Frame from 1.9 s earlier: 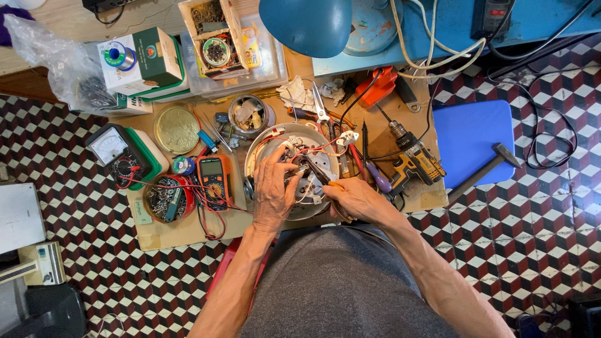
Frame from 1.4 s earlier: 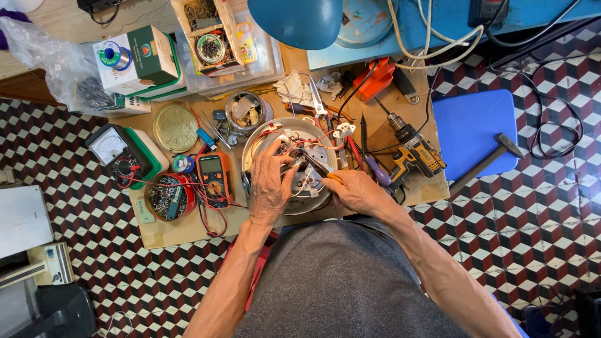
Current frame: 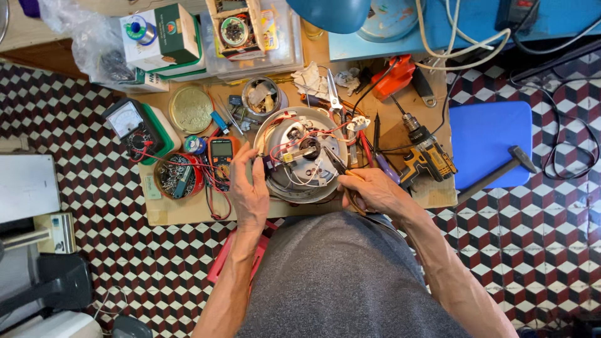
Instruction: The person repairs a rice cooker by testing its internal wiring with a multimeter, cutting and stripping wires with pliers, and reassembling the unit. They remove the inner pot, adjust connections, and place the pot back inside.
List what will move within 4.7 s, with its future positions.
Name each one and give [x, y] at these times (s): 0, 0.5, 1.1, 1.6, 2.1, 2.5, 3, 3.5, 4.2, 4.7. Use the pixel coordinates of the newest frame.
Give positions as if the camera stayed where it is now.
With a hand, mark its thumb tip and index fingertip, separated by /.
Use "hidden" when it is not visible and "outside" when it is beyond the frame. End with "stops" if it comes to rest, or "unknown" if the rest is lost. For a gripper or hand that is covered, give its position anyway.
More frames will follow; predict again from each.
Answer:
red and white rice cooker: [300, 155] [289, 161] [289, 161] [298, 155] [287, 146] [286, 141] stops
orange-handled needle-nose pliers: [346, 173] [337, 175] [361, 171] [363, 159] [350, 155] [350, 150] stops
left hand: [265, 162]/[258, 152] [260, 175]/[256, 168] [260, 178]/[246, 156] [267, 174]/[257, 146] [245, 136]/[238, 111] [244, 130]/[236, 103] [242, 128]/[235, 102] [242, 133]/[231, 106] [237, 126]/[237, 126] [240, 119]/[240, 120]
right hand: [343, 178]/[343, 194] [334, 182]/[333, 197] [353, 184]/[358, 194] [345, 166]/[347, 166] [326, 162]/[332, 163] [327, 155]/[333, 155] [326, 150]/[334, 146] stops

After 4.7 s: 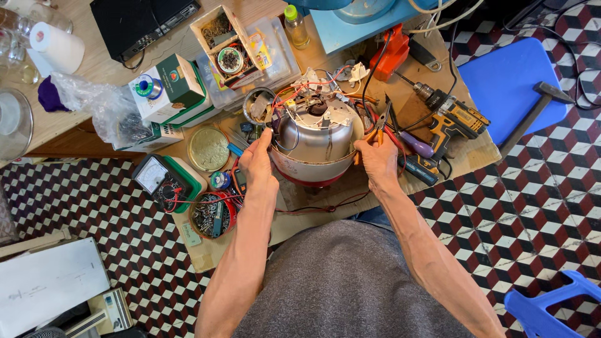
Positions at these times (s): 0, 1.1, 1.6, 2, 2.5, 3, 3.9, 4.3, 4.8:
red and white rice cooker: [316, 139] [328, 133] [333, 119] [333, 117] [337, 114] stops
left hand: [267, 132]/[266, 135] [290, 148]/[284, 127] [334, 124]/[323, 107] [333, 124]/[325, 111] [335, 124]/[328, 115] [335, 123]/[330, 115] stops
right hand: [356, 142]/[364, 137] [383, 138]/[382, 148] [375, 140]/[377, 151] [375, 134]/[377, 150] [379, 128]/[389, 146] [380, 132]/[385, 146] [380, 127]/[376, 147] [373, 128]/[371, 148] [374, 134]/[379, 148]

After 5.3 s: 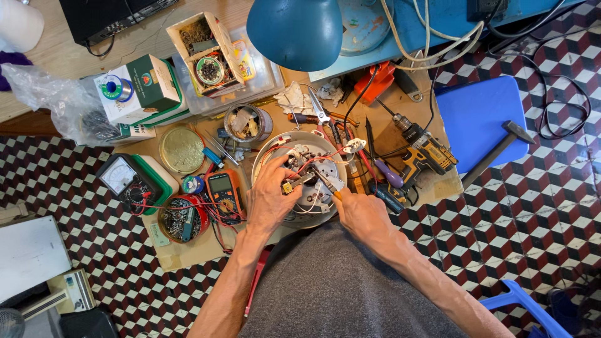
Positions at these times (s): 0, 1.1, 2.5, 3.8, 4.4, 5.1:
red and white rice cooker: [300, 179] [293, 187] [282, 190] [285, 194] [293, 185] [274, 199]
orange-handled needle-nose pliers: [335, 192] [374, 191] [377, 139] stops
left hand: [298, 188]/[293, 180] [300, 196]/[289, 178] [240, 186]/[264, 180] [229, 203]/[242, 201] [244, 189]/[248, 183] [218, 215]/[236, 208]
right hand: [334, 199]/[345, 201] [369, 198]/[377, 204] [310, 181]/[309, 167] [341, 175]/[331, 172] [342, 175]/[335, 169] [305, 193]/[295, 182]

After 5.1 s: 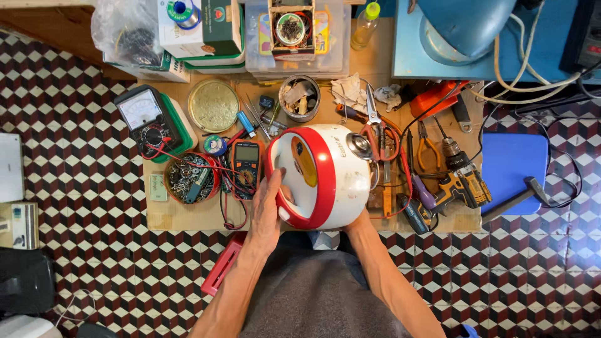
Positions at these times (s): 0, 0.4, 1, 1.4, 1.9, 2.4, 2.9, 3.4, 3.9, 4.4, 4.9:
red and white rice cooker: [318, 177] [311, 178] [313, 174] [319, 178] [317, 183] [331, 181] [333, 179] [334, 177] [345, 176] [339, 176] [338, 175]
dark metal inner pot: hidden hidden hidden hidden [300, 203] [300, 203] [305, 192] [308, 188] [292, 188] [248, 188] [253, 181]
left hand: [273, 176]/[286, 175] [278, 184]/[269, 179] [294, 224]/[289, 201] [289, 220]/[284, 200] [192, 160]/[217, 184] [157, 174]/[184, 170] [337, 210]/[339, 195] [342, 211]/[341, 196] [303, 201]/[305, 197] [210, 187]/[226, 175] [202, 183]/[219, 167]
right hand: [342, 179]/[332, 166] [340, 183]/[329, 179] [349, 188]/[336, 187] [367, 195]/[379, 177] [334, 198]/[361, 158] [335, 185]/[356, 150] [333, 167]/[352, 144] [341, 165]/[348, 146] [345, 164]/[350, 145] [347, 162]/[357, 145] [353, 164]/[361, 148]

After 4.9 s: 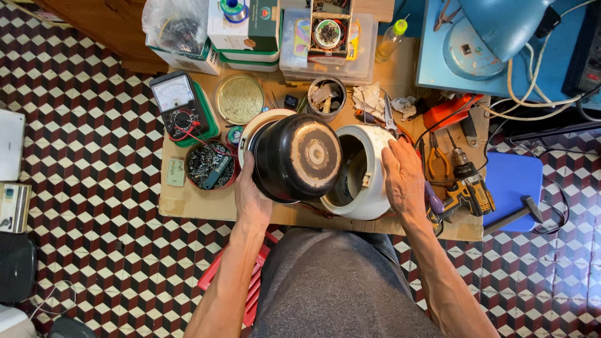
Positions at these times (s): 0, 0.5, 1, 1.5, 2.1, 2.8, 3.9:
red and white rice cooker: [361, 173] [355, 168] [356, 165] [366, 166] [366, 166] [373, 172] [374, 166]
dark metal inner pot: [296, 158] [287, 127] [279, 75] [507, 157] [458, 160] [466, 162] [466, 162]
left hand: [247, 154]/[261, 144] [236, 126]/[254, 113] [290, 85]/[292, 82] [482, 205]/[484, 202] [451, 198]/[457, 194] [285, 192]/[285, 188] [273, 176]/[270, 163]
right hand: [387, 153]/[393, 143] [382, 151]/[395, 138] [388, 155]/[401, 139] [518, 222]/[498, 207] [468, 230]/[451, 226] [388, 181]/[416, 162] [390, 180]/[417, 169]

